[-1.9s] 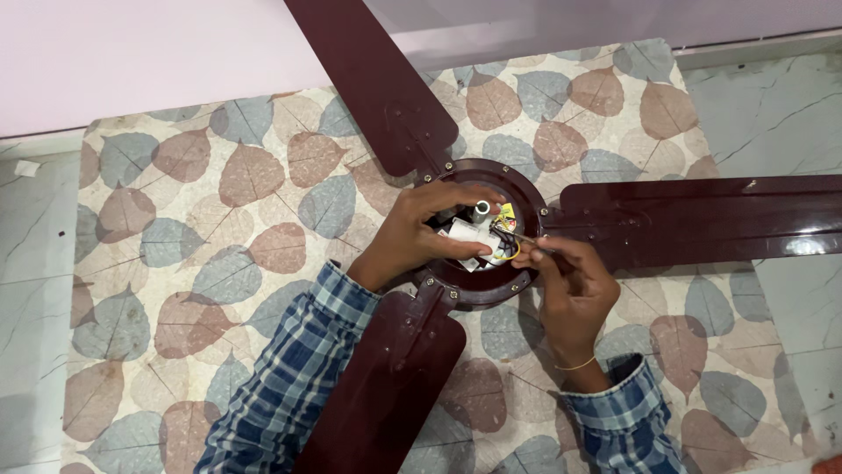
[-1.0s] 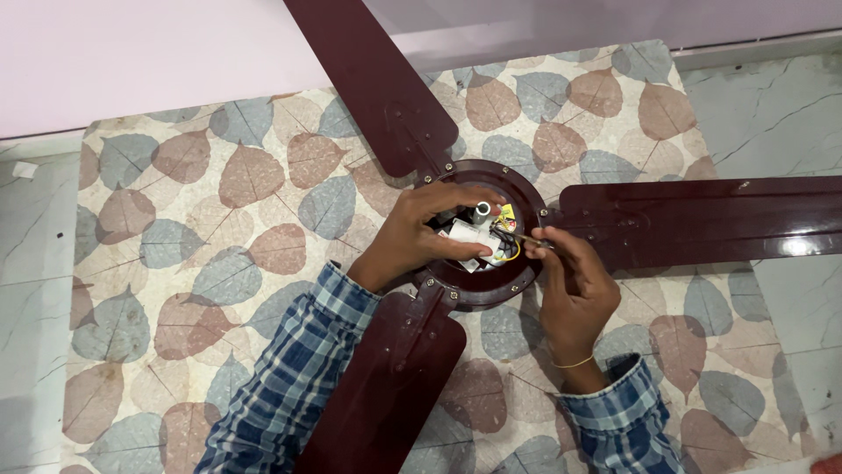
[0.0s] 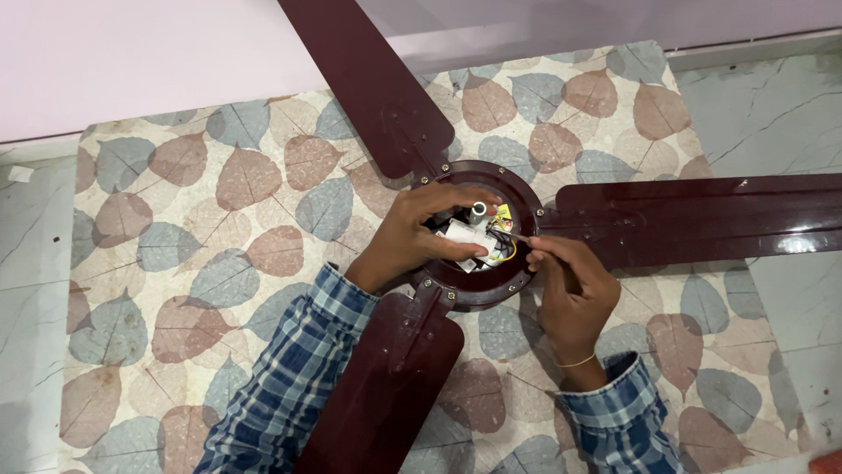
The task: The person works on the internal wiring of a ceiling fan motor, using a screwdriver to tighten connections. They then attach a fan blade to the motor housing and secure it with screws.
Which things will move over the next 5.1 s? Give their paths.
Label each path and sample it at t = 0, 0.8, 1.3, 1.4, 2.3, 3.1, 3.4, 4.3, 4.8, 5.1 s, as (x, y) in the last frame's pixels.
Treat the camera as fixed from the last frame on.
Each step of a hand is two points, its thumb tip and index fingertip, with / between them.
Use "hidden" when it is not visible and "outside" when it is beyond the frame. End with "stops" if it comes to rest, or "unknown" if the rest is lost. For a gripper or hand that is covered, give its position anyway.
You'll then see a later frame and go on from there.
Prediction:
left hand: (482, 258)/(489, 206) (483, 258)/(490, 204) (483, 257)/(490, 204) (483, 255)/(492, 206) (487, 250)/(489, 190) (480, 249)/(475, 191) (479, 248)/(475, 190) (481, 248)/(469, 209) stops
right hand: (540, 248)/(535, 238) (539, 253)/(541, 246) (535, 256)/(536, 247) (536, 253)/(536, 245) (535, 242)/(536, 231) (542, 237)/(544, 224) (538, 240)/(538, 234) (548, 235)/(547, 262) (542, 238)/(537, 249) (528, 252)/(535, 248)

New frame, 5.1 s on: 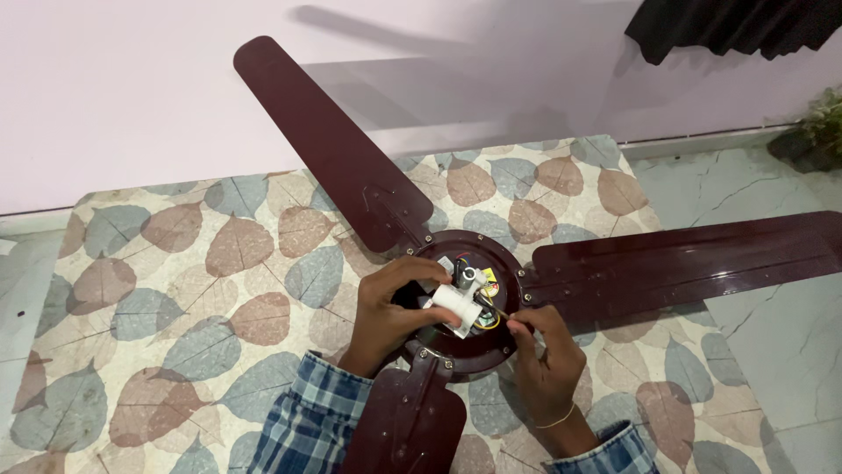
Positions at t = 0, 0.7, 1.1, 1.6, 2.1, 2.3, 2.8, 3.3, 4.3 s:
small screwdriver: (509, 319) (506, 316) (505, 314) (512, 313) (515, 310) (509, 310) (511, 297) stops
right hand: (511, 321)/(517, 317) (506, 326)/(517, 307) (509, 327)/(514, 314) (513, 318)/(518, 299) (512, 314)/(508, 306) (512, 306)/(510, 308) (523, 293)/(518, 306) (527, 294)/(517, 307) (520, 300)/(521, 292)

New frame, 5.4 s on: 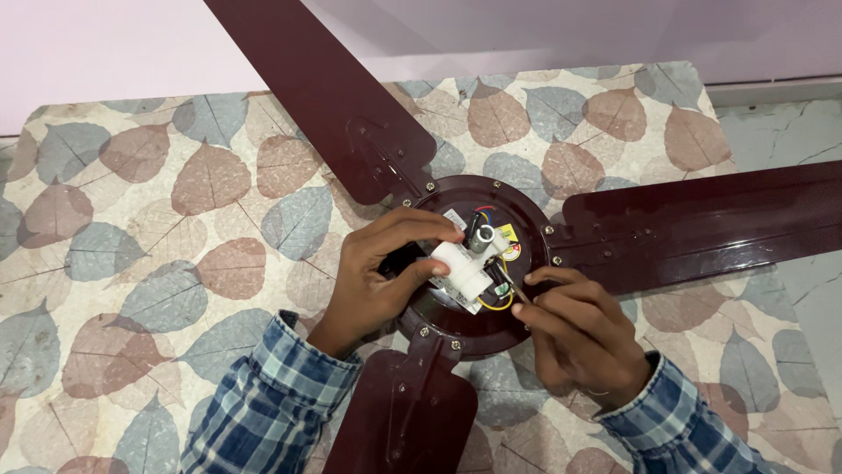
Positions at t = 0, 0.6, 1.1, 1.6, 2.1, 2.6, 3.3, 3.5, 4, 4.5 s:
small screwdriver: (524, 298) (523, 297) (522, 294) (506, 281) (524, 285) (516, 283) (519, 269) (516, 278) (537, 278) (525, 286)
right hand: (525, 307)/(517, 306) (527, 309)/(513, 308) (529, 302)/(515, 301) (536, 289)/(525, 271) (515, 286)/(561, 314) (511, 283)/(548, 311) (530, 272)/(533, 252) (525, 291)/(525, 266) (551, 277)/(573, 259) (532, 298)/(537, 296)

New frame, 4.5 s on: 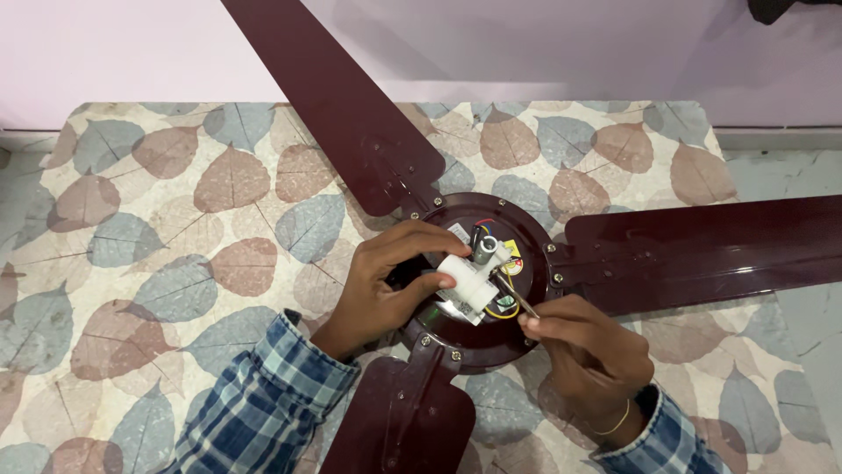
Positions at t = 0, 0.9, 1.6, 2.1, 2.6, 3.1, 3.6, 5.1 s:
small screwdriver: (526, 307) (544, 293) (544, 289) (544, 290) (537, 299) (539, 292) (540, 300) (543, 293)
left hand: (454, 281)/(460, 250) (458, 292)/(461, 257) (463, 295)/(464, 260) stops
right hand: (533, 319)/(538, 317) (555, 301)/(559, 292) (559, 295)/(555, 292) (559, 296)/(564, 281) (555, 312)/(557, 301) (549, 299)/(556, 283) (556, 317)/(551, 320) (564, 311)/(558, 295)

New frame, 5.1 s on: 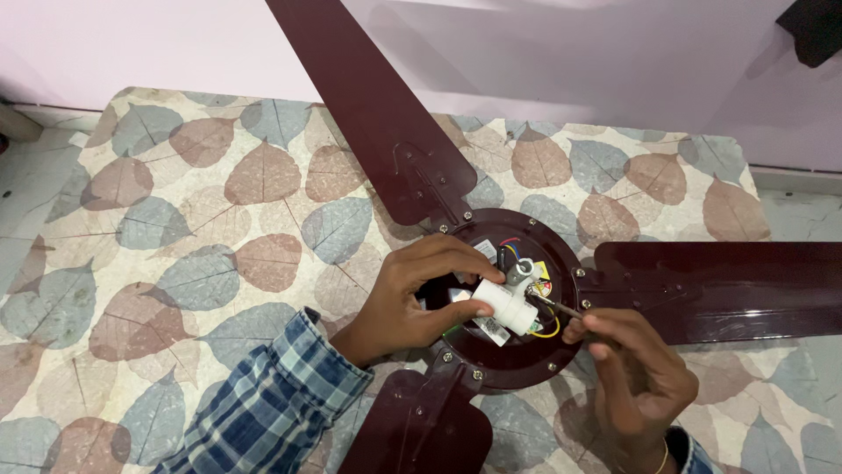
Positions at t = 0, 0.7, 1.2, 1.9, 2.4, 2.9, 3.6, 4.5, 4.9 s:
small screwdriver: (572, 313) (577, 319) (575, 318) (577, 313) (571, 317) (574, 312) (573, 312) (578, 299) (584, 290)
right hand: (592, 334)/(589, 318) (590, 333)/(590, 323) (574, 332)/(581, 326) (583, 325)/(594, 309) (582, 333)/(583, 318) (590, 325)/(595, 314) (583, 326)/(605, 305) (591, 312)/(592, 298) (597, 301)/(598, 279)

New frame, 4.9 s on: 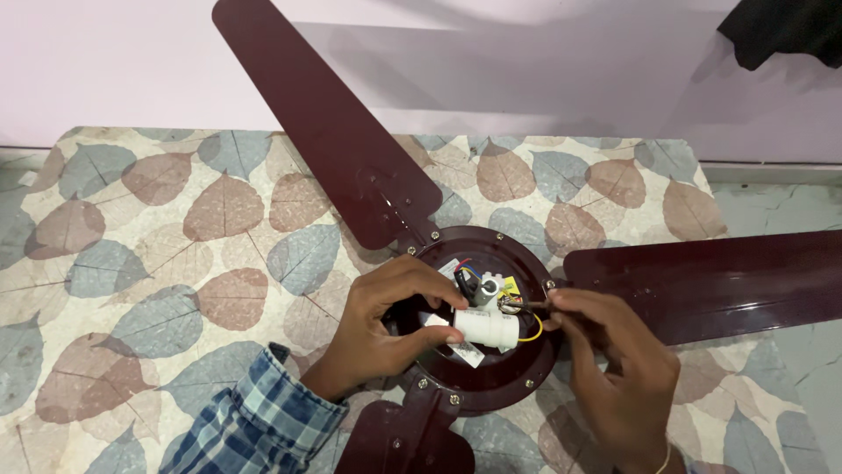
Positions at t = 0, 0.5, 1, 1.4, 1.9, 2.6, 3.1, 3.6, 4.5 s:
white cylindrical capacitor: (485, 328) (487, 326) (483, 328) (484, 328) (484, 326) (483, 325) (479, 326) (479, 325) (471, 319)
left hand: (463, 339)/(457, 306) (464, 338)/(458, 306) (460, 336)/(457, 305) (461, 338)/(458, 307) (464, 337)/(459, 307) (461, 334)/(459, 304) (459, 337)/(458, 303) (456, 334)/(455, 302) (449, 304)/(461, 288)
right hand: (562, 316)/(560, 295) (559, 315)/(561, 302) (553, 317)/(559, 299) (549, 321)/(554, 303) (546, 324)/(536, 291) (557, 321)/(547, 290) (546, 320)/(545, 299) (547, 317)/(540, 291) (557, 319)/(560, 300)

